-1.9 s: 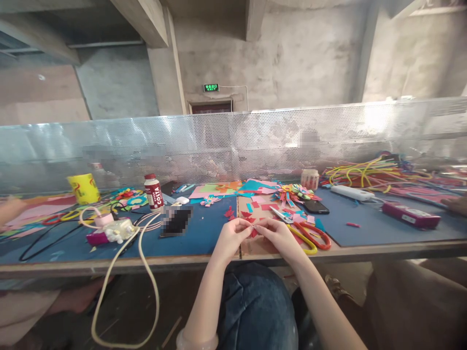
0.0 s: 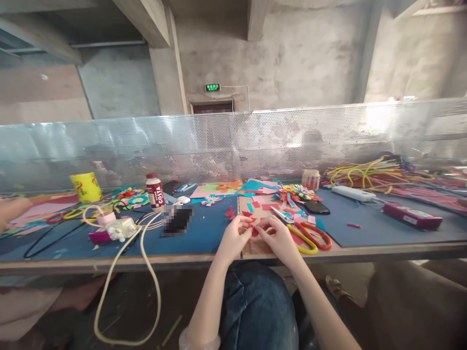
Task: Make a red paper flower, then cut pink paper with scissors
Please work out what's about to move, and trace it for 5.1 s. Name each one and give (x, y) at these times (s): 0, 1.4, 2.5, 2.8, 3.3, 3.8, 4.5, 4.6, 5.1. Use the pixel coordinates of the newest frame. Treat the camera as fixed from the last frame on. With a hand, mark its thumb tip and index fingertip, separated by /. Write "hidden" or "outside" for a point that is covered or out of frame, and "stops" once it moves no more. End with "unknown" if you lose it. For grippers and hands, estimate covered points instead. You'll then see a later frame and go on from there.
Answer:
right hand: (257, 227)/(257, 230) (257, 226)/(254, 227) (257, 227)/(256, 227) (257, 227)/(256, 227) (258, 227)/(256, 226) (257, 227)/(256, 226) (264, 218)/(259, 216) (264, 219)/(261, 216) (259, 225)/(254, 223)

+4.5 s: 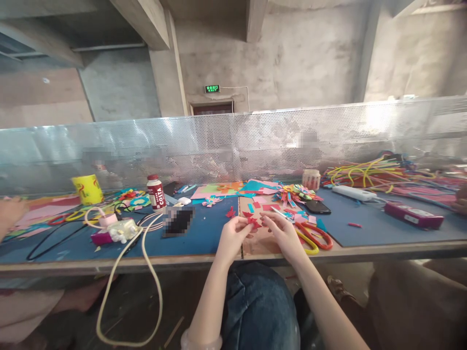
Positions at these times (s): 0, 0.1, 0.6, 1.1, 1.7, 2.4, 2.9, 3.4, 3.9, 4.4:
right hand: (265, 219)/(259, 216) (264, 220)/(261, 217) (259, 225)/(255, 224) (260, 224)/(256, 225) (257, 224)/(257, 227) (259, 228)/(254, 229) (259, 229)/(256, 230) (259, 228)/(256, 229) (259, 230)/(256, 225) (262, 227)/(257, 226)

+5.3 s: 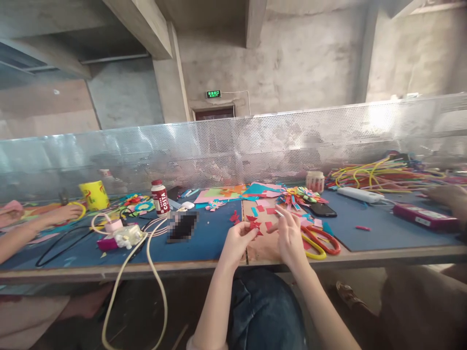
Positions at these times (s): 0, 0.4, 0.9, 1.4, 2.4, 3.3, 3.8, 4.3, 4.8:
small red paper piece: hidden hidden hidden hidden hidden hidden (263, 207) (265, 202) (254, 219)
right hand: (280, 218)/(269, 232) (274, 192)/(267, 199) (255, 203)/(258, 206) (256, 200)/(257, 205) (250, 222)/(250, 216) unknown

